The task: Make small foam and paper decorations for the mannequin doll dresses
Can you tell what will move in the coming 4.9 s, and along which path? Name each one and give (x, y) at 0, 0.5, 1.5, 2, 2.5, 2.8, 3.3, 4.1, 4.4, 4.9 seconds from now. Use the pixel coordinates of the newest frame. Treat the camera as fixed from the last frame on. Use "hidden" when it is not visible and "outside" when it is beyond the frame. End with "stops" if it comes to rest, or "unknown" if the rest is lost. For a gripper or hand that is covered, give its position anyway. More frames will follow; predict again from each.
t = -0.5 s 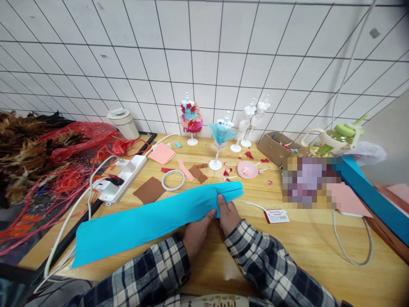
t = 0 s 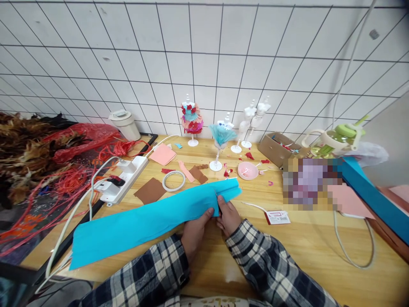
long turquoise paper strip: (159, 219) (158, 218) (152, 227) (165, 237) (185, 227) stops
small metal thread snips: (218, 205) (223, 200) (233, 190) (233, 186) (234, 183) (219, 206) (218, 208) (217, 208) (215, 206) (213, 204)

